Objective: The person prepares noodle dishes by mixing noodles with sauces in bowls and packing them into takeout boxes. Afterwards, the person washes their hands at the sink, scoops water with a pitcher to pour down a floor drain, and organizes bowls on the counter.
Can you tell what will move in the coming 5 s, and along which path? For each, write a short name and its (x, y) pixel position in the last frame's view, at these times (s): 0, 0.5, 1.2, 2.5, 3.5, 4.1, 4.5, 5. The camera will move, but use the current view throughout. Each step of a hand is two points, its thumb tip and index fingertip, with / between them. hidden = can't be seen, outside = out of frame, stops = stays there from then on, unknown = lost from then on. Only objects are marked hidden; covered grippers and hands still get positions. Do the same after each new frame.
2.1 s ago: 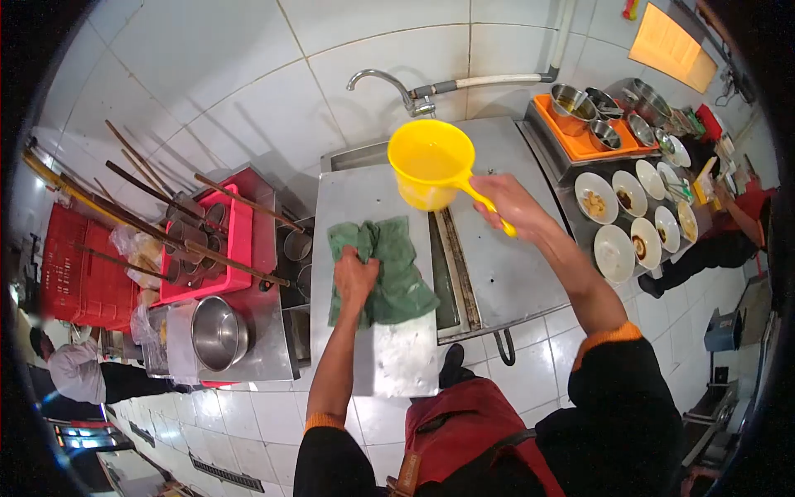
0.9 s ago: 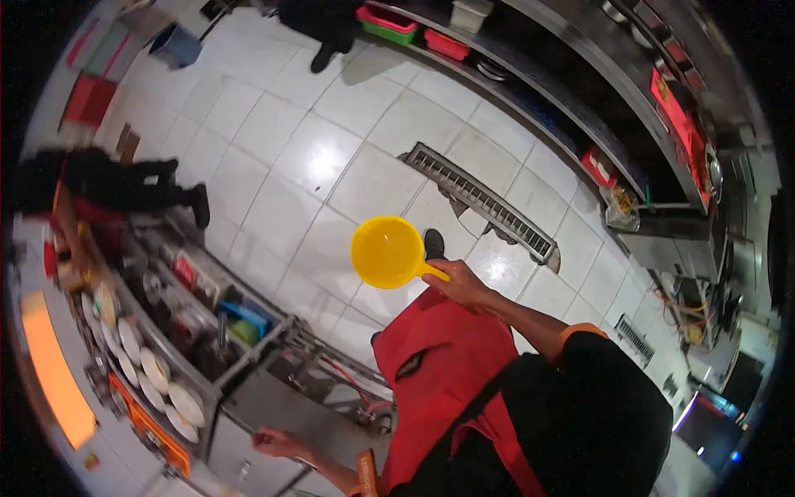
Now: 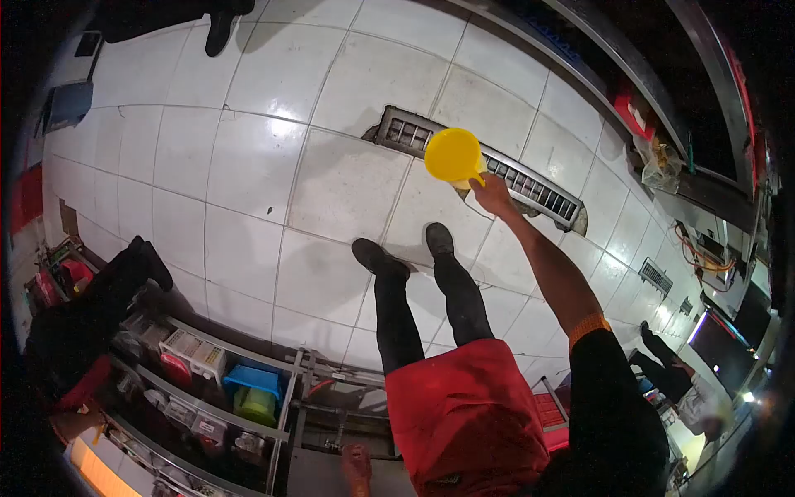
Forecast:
yellow plastic scoop pitcher: (453, 157) (445, 150) (448, 145) (446, 119) (460, 119) (567, 191) (647, 240) (605, 424)
left hand: (361, 447)/(360, 445) (376, 452)/(373, 450) (380, 453)/(377, 453) (377, 456)/(386, 453) (353, 447)/(355, 442) (336, 427)/(335, 417) (310, 354)/(312, 358) (679, 446)/(666, 443)
right hand: (469, 180)/(477, 183) (458, 164)/(469, 173) (455, 163)/(468, 162) (449, 143)/(453, 142) (472, 185)/(476, 162) (550, 270)/(573, 249) (588, 301)/(610, 287) (568, 449)/(563, 440)

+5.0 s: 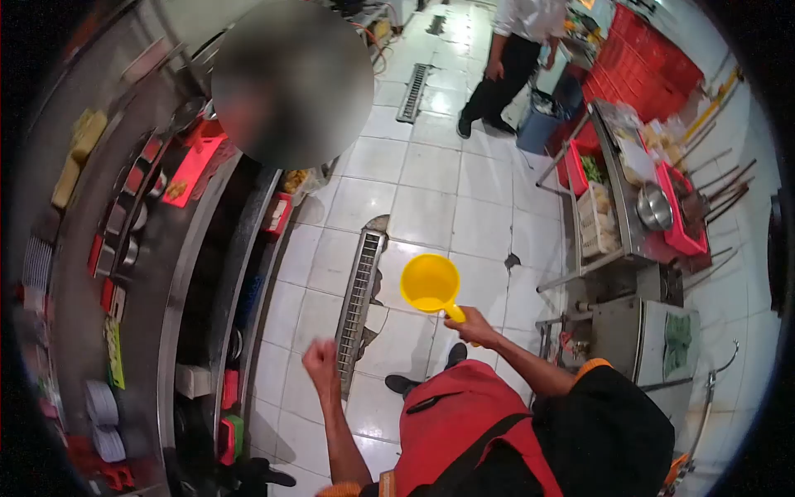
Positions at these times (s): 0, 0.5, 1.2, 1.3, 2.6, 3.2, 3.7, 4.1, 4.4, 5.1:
yellow plastic scoop pitcher: (430, 283) (543, 280) (649, 278) (653, 278) (675, 287) (698, 311) (695, 339) (696, 352) (698, 355) (702, 345)
stainless steel mixing bowl: (655, 206) (655, 206) (655, 206) (655, 206) (658, 205) (674, 233) (683, 273) (689, 287) (690, 306) (696, 301)
left hand: (331, 345)/(331, 363) (721, 318)/(699, 292) (657, 200)/(653, 203) (649, 199)/(647, 199) (641, 195)/(638, 196) (660, 208)/(655, 211) (675, 252)/(669, 255) (681, 270)/(676, 277) (680, 290)/(675, 298) (682, 295)/(683, 301)
right hand: (444, 323)/(446, 321) (548, 311)/(547, 315) (642, 284)/(639, 289) (646, 283)/(643, 289) (673, 277)/(669, 280) (693, 309)/(688, 312) (687, 341)/(681, 343) (685, 357)/(680, 359) (685, 368)/(680, 370) (688, 366)/(682, 368)

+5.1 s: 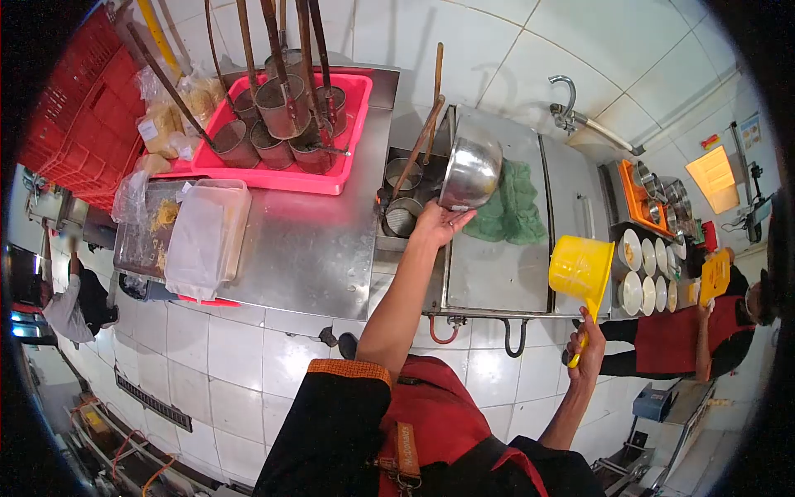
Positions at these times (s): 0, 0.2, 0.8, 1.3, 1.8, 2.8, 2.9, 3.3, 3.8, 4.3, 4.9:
yellow plastic scoop pitcher: (581, 267) (578, 266) (478, 253) (283, 252) (267, 230) (267, 230) (267, 230) (267, 230) (267, 230) hidden hidden
stainless steel mixing bowl: (470, 169) (463, 166) (420, 273) (306, 249) (284, 240) hidden hidden hidden hidden hidden hidden
left hand: (447, 196)/(458, 193) (443, 197)/(454, 193) (397, 278)/(400, 273) (275, 290)/(279, 283) (360, 330)/(367, 333) (574, 391)/(571, 392) (590, 406)/(587, 405) (612, 428)/(606, 426) (579, 414)/(574, 414) (620, 412)/(615, 412) (626, 392)/(623, 394)
right hand: (592, 316)/(583, 308) (588, 318)/(579, 309) (503, 330)/(507, 313) (334, 311)/(341, 288) (452, 361)/(457, 351) (639, 439)/(637, 432) (645, 447)/(643, 441) (630, 474)/(629, 470) (647, 464)/(646, 461) (662, 444)/(660, 441) (679, 405)/(677, 404)

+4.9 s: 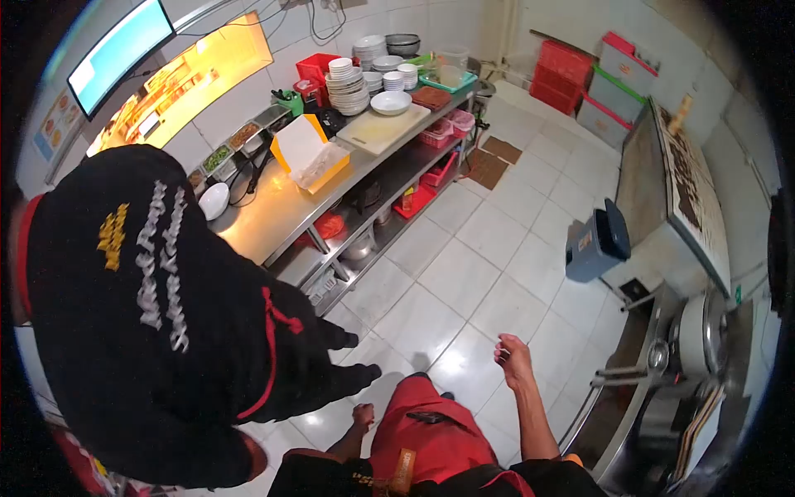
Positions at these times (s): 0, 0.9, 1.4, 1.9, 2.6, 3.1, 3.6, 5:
small white bowl: (393, 80) (393, 80) (393, 80) (393, 80) (393, 80) (393, 80) (393, 75) (415, 72)
left hand: (370, 403)/(372, 406) (411, 201)/(418, 210) (377, 119)/(382, 123) (367, 98)/(370, 101) (402, 83)/(399, 84) (397, 89)/(396, 89) (390, 82)/(392, 84) (385, 85)/(393, 87)
right hand: (504, 338)/(500, 338) (459, 130)/(459, 128) (372, 67)/(367, 61) (395, 70)/(385, 61) (409, 72)/(404, 67) (409, 80)/(399, 69) (402, 73)/(382, 63) (417, 63)/(409, 65)

